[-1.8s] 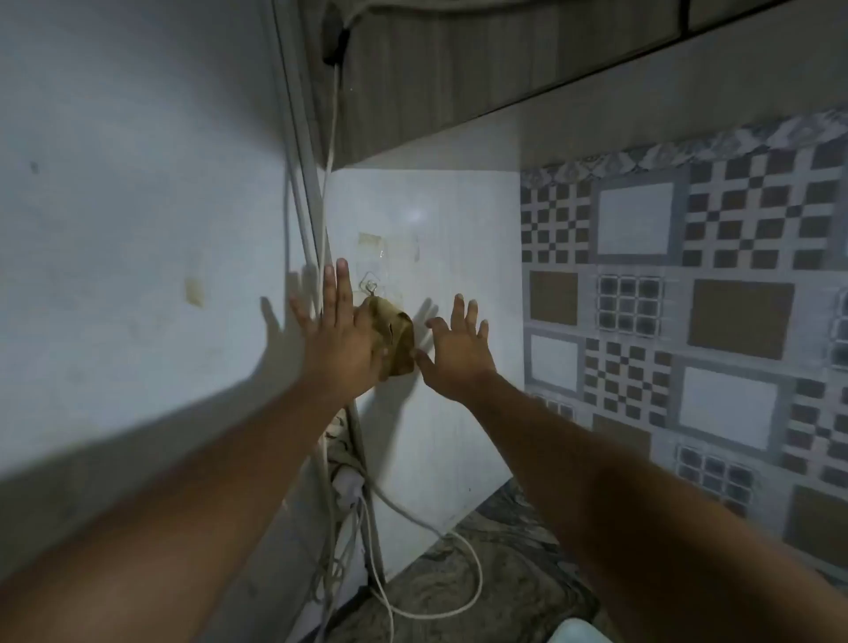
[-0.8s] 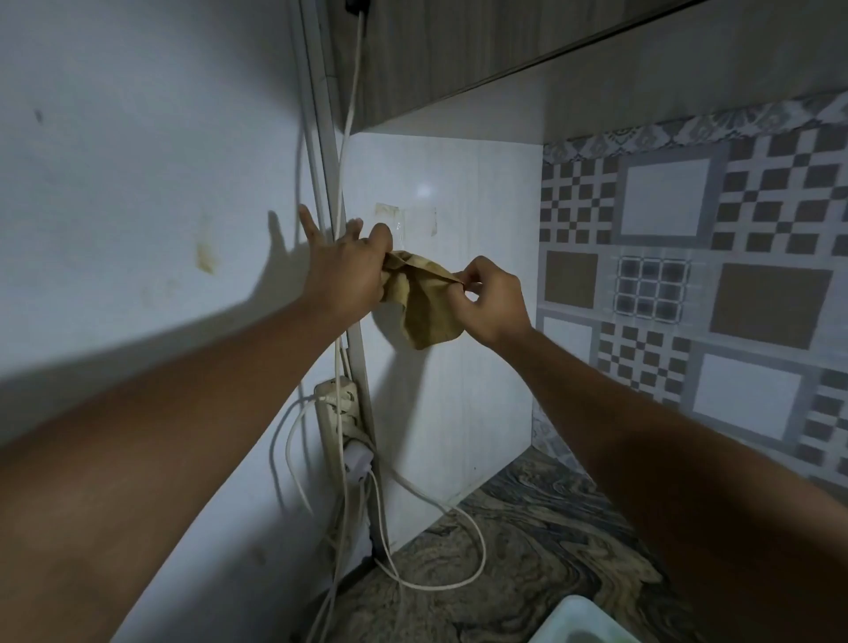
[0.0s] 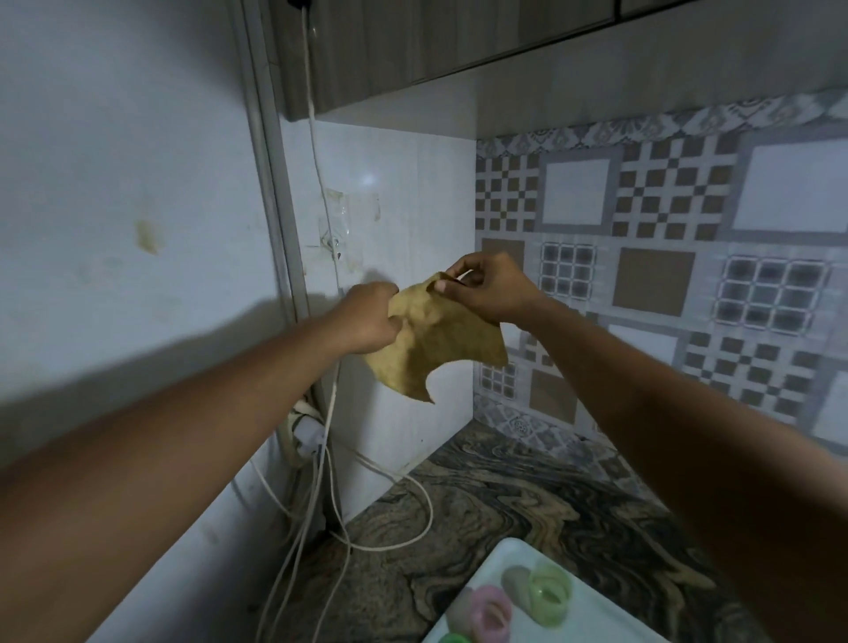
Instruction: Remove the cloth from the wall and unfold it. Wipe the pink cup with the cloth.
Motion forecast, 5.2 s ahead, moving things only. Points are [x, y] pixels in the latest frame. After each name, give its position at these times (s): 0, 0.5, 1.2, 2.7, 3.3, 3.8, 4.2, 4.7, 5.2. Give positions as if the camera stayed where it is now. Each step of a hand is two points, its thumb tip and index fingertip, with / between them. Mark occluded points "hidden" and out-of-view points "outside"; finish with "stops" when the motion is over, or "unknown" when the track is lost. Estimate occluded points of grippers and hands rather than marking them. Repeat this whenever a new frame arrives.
tan cloth: [431, 334] [443, 375] [483, 395] [525, 568] [582, 588] [581, 585] [564, 532] [592, 511] [603, 499]
pink cup: [489, 614] [489, 614] [489, 614] [489, 614] [490, 613] [510, 585] [533, 511] [548, 501] [552, 491]
left hand: [401, 324]/[402, 312] [444, 344]/[427, 360] [462, 354]/[475, 362] [544, 521]/[544, 510] [464, 615]/[486, 604] [496, 572]/[502, 573] [532, 483]/[539, 484] [535, 478]/[548, 469] [548, 463]/[559, 455]
right hand: [436, 283]/[445, 285] [457, 316]/[462, 306] [527, 359]/[528, 394] [543, 574]/[561, 571] [602, 563]/[584, 557] [605, 567]/[580, 566] [516, 563]/[535, 528] [529, 538]/[550, 532] [549, 527]/[567, 545]

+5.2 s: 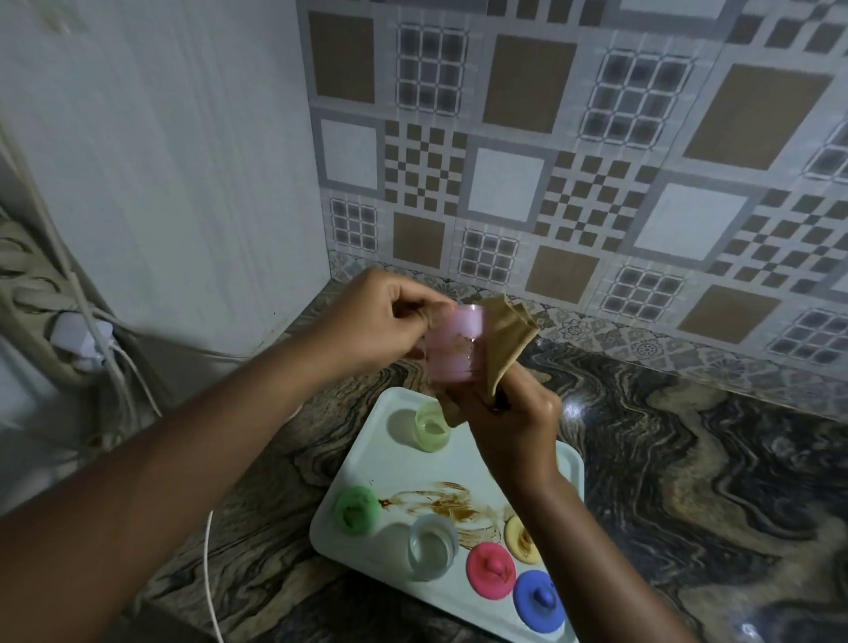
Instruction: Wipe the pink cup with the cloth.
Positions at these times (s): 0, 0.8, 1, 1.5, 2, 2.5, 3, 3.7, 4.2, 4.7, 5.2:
tan cloth: [504, 338] [510, 315] [513, 311] [507, 308] [509, 303] [507, 306] [522, 289] [513, 300] [532, 303] [527, 295] [542, 286]
pink cup: [454, 343] [464, 321] [466, 320] [459, 308] [466, 310] [471, 313] [475, 295] [472, 296] [495, 307] [487, 298] [499, 292]
left hand: [445, 312]/[456, 301] [460, 289]/[471, 271] [455, 284]/[463, 273] [437, 273]/[452, 264] [447, 270]/[462, 265] [471, 277]/[477, 265] [467, 249]/[476, 237] [449, 269]/[460, 252] [475, 269]/[486, 254] [469, 272]/[480, 248] [472, 257]/[488, 245]
right hand: [448, 379]/[468, 392] [451, 353]/[469, 359] [452, 357]/[472, 351] [453, 344]/[468, 344] [445, 343]/[481, 313] [455, 343]/[476, 323] [465, 327]/[479, 331] [473, 330]/[483, 315] [483, 334]/[501, 314] [479, 328]/[501, 300] [483, 325]/[506, 300]

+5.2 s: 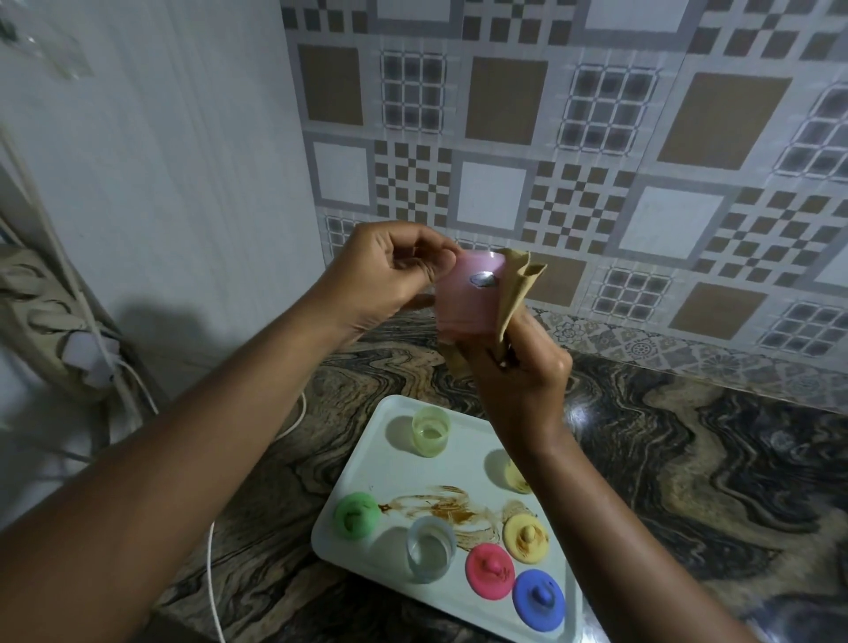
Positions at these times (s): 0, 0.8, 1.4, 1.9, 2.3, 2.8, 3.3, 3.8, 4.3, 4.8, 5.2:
tan cloth: [515, 288] [520, 277] [512, 279] [510, 277] [521, 273] [501, 272] [479, 272] [442, 318] [367, 357] [364, 376] [375, 375]
pink cup: [469, 293] [473, 285] [468, 282] [466, 286] [473, 279] [459, 283] [444, 284] [372, 307] [337, 370] [337, 405] [335, 403]
left hand: [447, 263]/[460, 251] [443, 257]/[461, 238] [447, 253]/[462, 236] [449, 255]/[462, 238] [443, 254]/[458, 240] [456, 255]/[465, 233] [437, 253]/[448, 238] [358, 297]/[360, 288] [328, 377]/[334, 387] [327, 415]/[333, 412] [343, 395]/[347, 387]
right hand: [461, 326]/[484, 303] [461, 320]/[489, 294] [463, 315]/[493, 286] [454, 315]/[481, 296] [465, 311]/[491, 291] [460, 310]/[487, 277] [472, 307]/[483, 272] [465, 290]/[433, 314] [370, 332]/[369, 370] [364, 354]/[373, 385] [378, 348]/[383, 386]

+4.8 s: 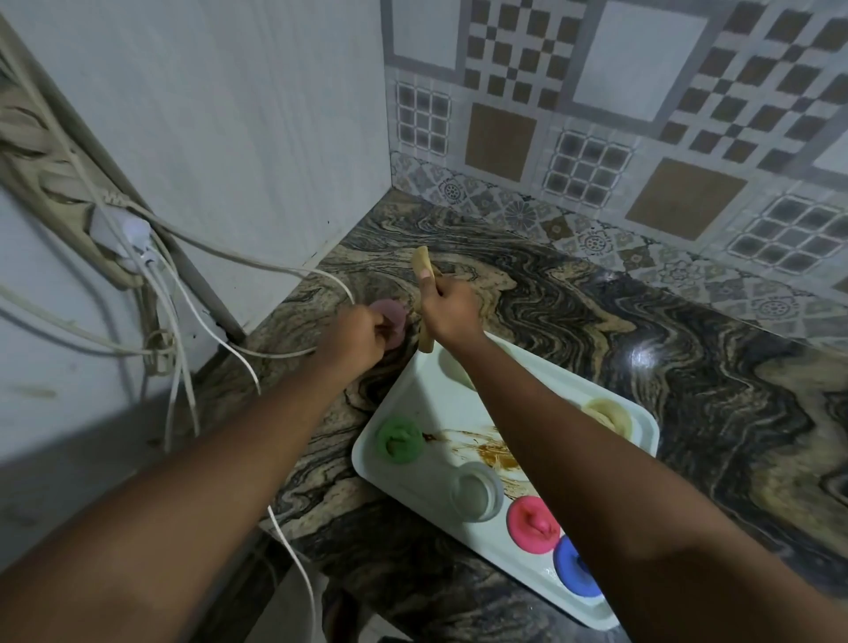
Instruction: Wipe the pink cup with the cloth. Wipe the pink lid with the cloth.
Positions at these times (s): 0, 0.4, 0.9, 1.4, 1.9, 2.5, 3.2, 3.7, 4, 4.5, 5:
tan cloth: [424, 297] [437, 299] [620, 430] [617, 552] [624, 538] [556, 416] [515, 349] [528, 332] [521, 329] [521, 339] [517, 331]
pink lid with knob: [533, 524] [533, 524] [533, 524] [543, 532] [590, 486] [533, 402] [474, 358] [495, 348] [494, 362] [479, 357] [476, 345]
left hand: [377, 333]/[384, 330] [398, 317]/[403, 308] [577, 449]/[576, 424] [534, 526]/[543, 520] [585, 478]/[588, 470] [527, 424]/[535, 408] [461, 338]/[488, 340] [471, 357]/[499, 345] [470, 342]/[504, 343] [459, 356]/[491, 340] [460, 345]/[497, 335]
right hand: [426, 271]/[433, 310] [445, 268]/[445, 314] [660, 396]/[606, 434] [647, 512]/[610, 544] [644, 484]/[625, 535] [578, 372]/[546, 429] [534, 367]/[505, 400] [553, 355]/[567, 299] [533, 349]/[529, 313] [533, 365]/[523, 356] [534, 363]/[520, 345]

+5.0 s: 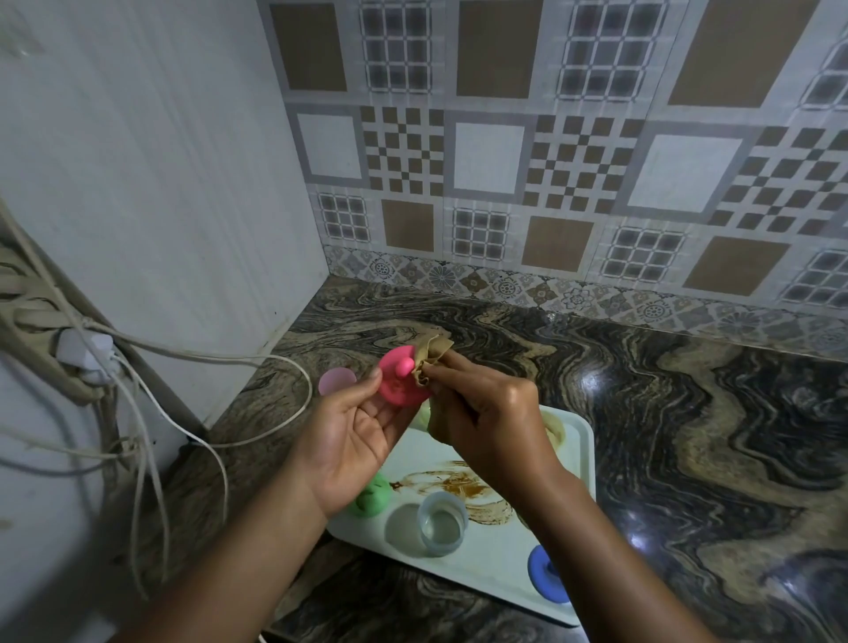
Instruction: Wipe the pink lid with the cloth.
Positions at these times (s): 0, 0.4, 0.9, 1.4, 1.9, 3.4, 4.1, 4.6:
tan cloth: [429, 357] [426, 349] [430, 342] [435, 336] [433, 346] [439, 327] [430, 352] [436, 353]
pink lid with knob: [401, 375] [396, 363] [398, 355] [408, 366] [400, 361] [415, 351] [401, 334] [407, 338]
left hand: [388, 378]/[413, 362] [381, 362]/[402, 357] [381, 364]/[387, 358] [386, 357]/[414, 356] [377, 350]/[409, 351] [398, 355]/[408, 348] [392, 353]/[410, 339] [388, 341]/[417, 336]
right hand: [448, 379]/[433, 366] [449, 372]/[431, 356] [452, 362]/[435, 348] [460, 353]/[439, 349] [455, 367]/[435, 352] [460, 350]/[443, 324] [445, 365]/[431, 340] [452, 361]/[438, 336]

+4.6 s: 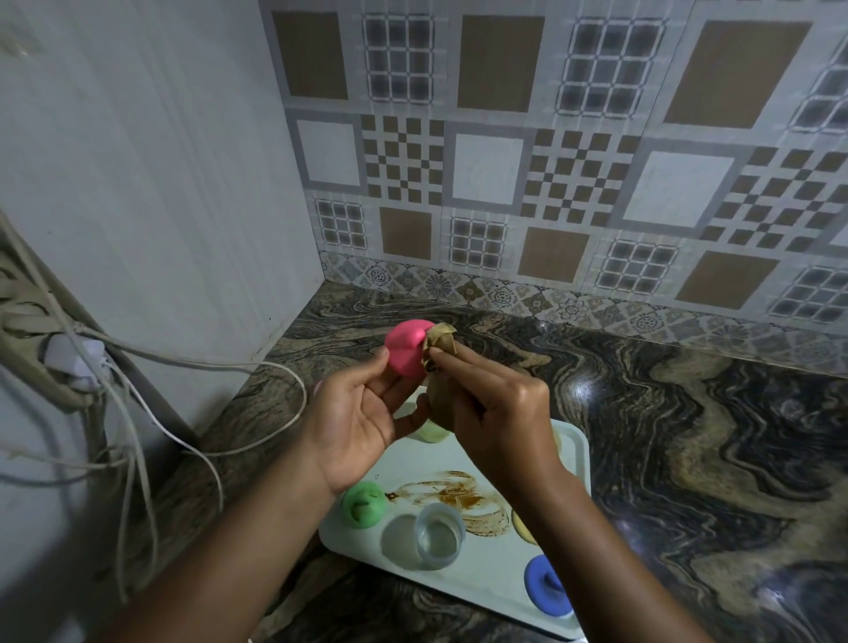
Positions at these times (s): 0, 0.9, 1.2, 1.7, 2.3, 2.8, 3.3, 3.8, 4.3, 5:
tan cloth: [439, 365] [436, 357] [445, 333] [441, 328] [433, 343] [437, 348] [433, 362] [437, 368] [425, 409] [393, 396]
pink lid with knob: [408, 349] [408, 354] [419, 363] [415, 357] [406, 341] [409, 342] [407, 348] [396, 348] [394, 379] [317, 375]
left hand: [390, 352]/[417, 346] [396, 363]/[418, 354] [405, 376]/[410, 362] [404, 374]/[413, 359] [403, 360]/[413, 343] [400, 354]/[410, 342] [395, 352]/[413, 348] [379, 362]/[383, 353] [370, 374]/[380, 362] [313, 367]/[312, 357]
right hand: [454, 373]/[440, 347] [453, 386]/[437, 357] [465, 363]/[447, 336] [461, 355]/[445, 330] [448, 369]/[434, 343] [450, 378]/[436, 353] [446, 385]/[434, 358] [452, 378]/[442, 354] [430, 367]/[428, 346] [390, 374]/[395, 347]

